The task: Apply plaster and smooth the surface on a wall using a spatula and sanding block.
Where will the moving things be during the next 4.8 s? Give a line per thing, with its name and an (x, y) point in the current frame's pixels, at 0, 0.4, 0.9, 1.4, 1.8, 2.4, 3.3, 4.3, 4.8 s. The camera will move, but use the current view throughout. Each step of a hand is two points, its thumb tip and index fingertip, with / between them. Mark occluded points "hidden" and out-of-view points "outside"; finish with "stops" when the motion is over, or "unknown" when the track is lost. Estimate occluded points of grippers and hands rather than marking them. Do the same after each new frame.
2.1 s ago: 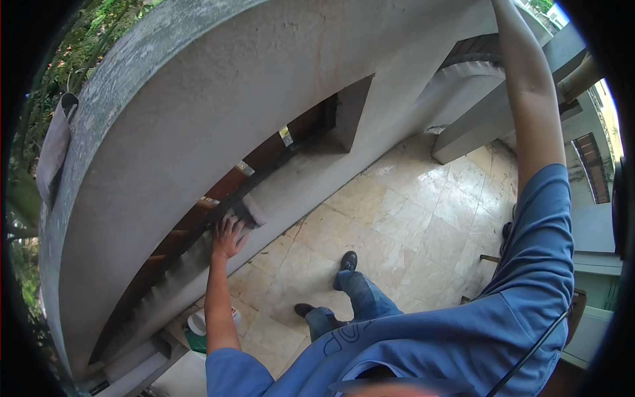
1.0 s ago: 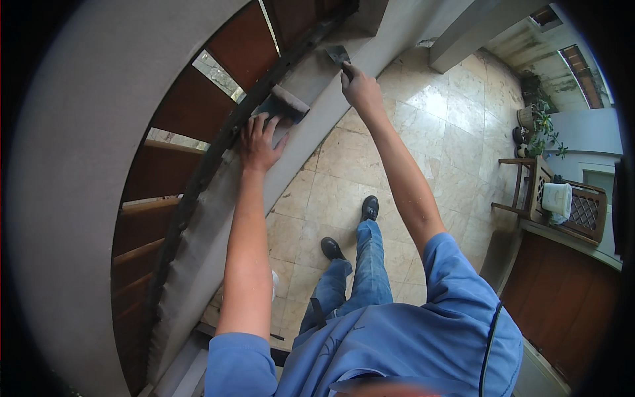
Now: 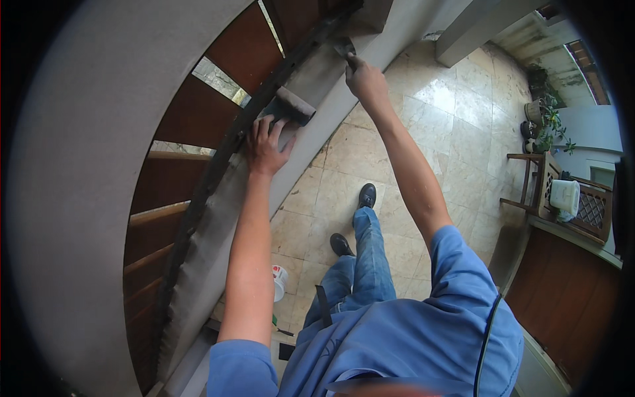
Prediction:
metal putty knife with dark handle: (347, 52) (350, 50) (365, 61) (365, 44) (367, 52) (363, 54) (353, 52) stops
right hand: (352, 71)/(352, 61) (354, 63)/(354, 55) (371, 77)/(369, 66) (374, 55)/(379, 52) (373, 66)/(377, 63) (365, 69)/(371, 66) (356, 71)/(361, 68) (354, 71)/(358, 69) (359, 76)/(363, 74)

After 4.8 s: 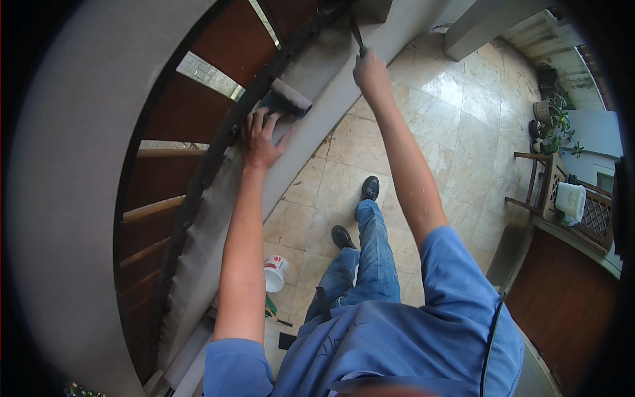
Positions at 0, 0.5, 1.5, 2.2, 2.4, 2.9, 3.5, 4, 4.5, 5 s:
metal putty knife with dark handle: (358, 39) (350, 53) (355, 35) (355, 41) (353, 43) (351, 41) (351, 42) (353, 46) (356, 35) (363, 53)
right hand: (361, 66)/(365, 64) (353, 72)/(359, 71) (356, 53)/(361, 51) (358, 62)/(364, 59) (354, 64)/(359, 62) (354, 63)/(361, 61) (358, 64)/(364, 60) (357, 66)/(363, 64) (361, 60)/(366, 59) (367, 72)/(373, 71)

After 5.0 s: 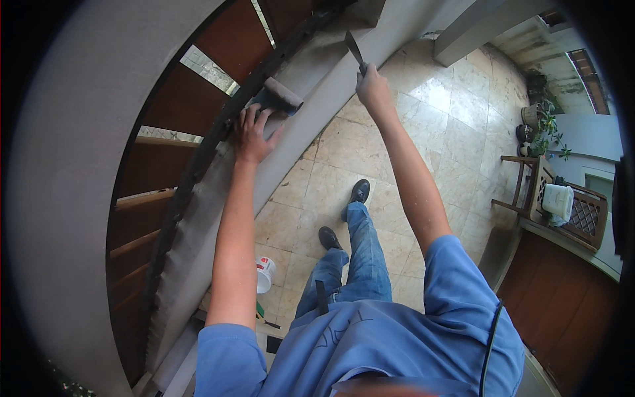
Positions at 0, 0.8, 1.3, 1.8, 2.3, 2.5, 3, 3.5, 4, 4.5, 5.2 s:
metal putty knife with dark handle: (356, 53) (351, 33) (352, 52) (348, 37) (352, 62) (357, 64) (352, 43) (347, 42) (385, 61) (387, 80) (389, 65)
right hand: (360, 71)/(366, 70) (353, 57)/(358, 55) (353, 69)/(358, 67) (348, 62)/(355, 59) (353, 76)/(352, 84) (362, 76)/(359, 76) (357, 59)/(355, 48) (355, 51)/(353, 43) (350, 45)/(352, 43) (350, 55)/(352, 47) (353, 47)/(352, 40)

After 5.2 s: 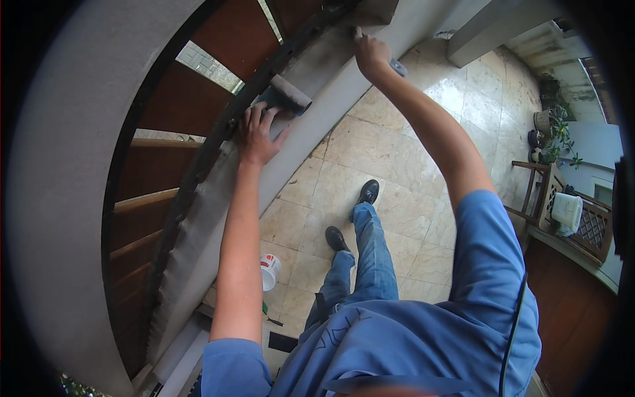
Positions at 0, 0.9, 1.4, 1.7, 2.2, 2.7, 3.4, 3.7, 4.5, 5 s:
metal putty knife with dark handle: (395, 66) (398, 74) (388, 65) (391, 65) (398, 70) (398, 63) (394, 64) (380, 85) (410, 244) (406, 268)
curled blue-gray sandpaper sheet: (285, 97) (278, 98) (285, 100) (284, 99) (282, 98) (285, 97) (282, 98) (280, 102) (324, 43) (318, 34)
right hand: (357, 47)/(357, 39) (361, 53)/(357, 43) (355, 40)/(353, 35) (357, 45)/(357, 39) (362, 46)/(362, 46) (364, 45)/(361, 33) (359, 45)/(357, 35) (379, 92)/(378, 76) (407, 244)/(405, 242) (402, 266)/(402, 262)

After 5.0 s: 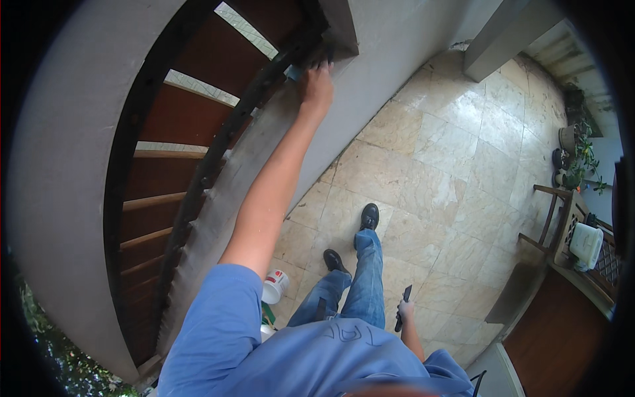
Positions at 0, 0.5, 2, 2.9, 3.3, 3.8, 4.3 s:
metal putty knife with dark handle: (405, 301) (401, 296) (364, 82) (329, 90) (329, 88) (374, 101) (398, 328)
curled blue-gray sandpaper sheet: (308, 67) (317, 92) (303, 92) (287, 107) (285, 106) (311, 77) (309, 71)
left hand: (329, 70)/(325, 63) (335, 106)/(330, 92) (315, 104)/(315, 90) (300, 121)/(301, 108) (299, 120)/(300, 107) (326, 85)/(327, 74) (327, 77)/(326, 67)
right hand: (400, 299)/(402, 294) (397, 291)/(397, 296) (369, 93)/(363, 79) (335, 103)/(324, 84) (335, 103)/(322, 84) (376, 111)/(373, 87) (399, 313)/(400, 309)

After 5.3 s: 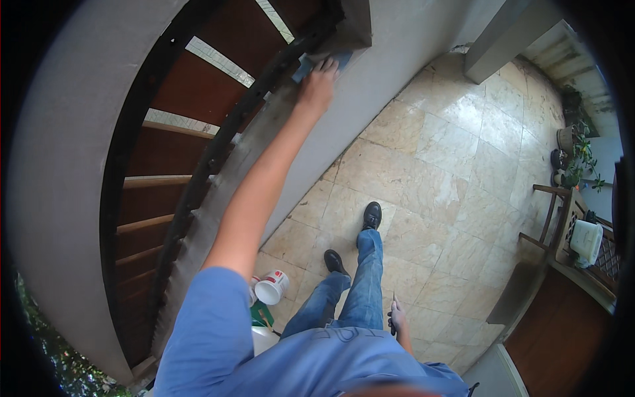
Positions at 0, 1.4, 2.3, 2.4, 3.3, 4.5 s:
metal putty knife with dark handle: (394, 312) (395, 307) (389, 301) (384, 309) (377, 311) (341, 68)
curled blue-gray sandpaper sheet: (319, 65) (332, 53) (274, 121) (272, 122) (320, 61) (236, 171)
left hand: (335, 77)/(333, 67) (341, 63)/(344, 52) (283, 134)/(287, 121) (283, 139)/(286, 123) (331, 72)/(333, 61) (243, 185)/(243, 172)
right hand: (395, 302)/(395, 296) (396, 298)/(397, 292) (392, 289)/(393, 283) (387, 293)/(390, 287) (377, 299)/(379, 293) (336, 78)/(349, 49)

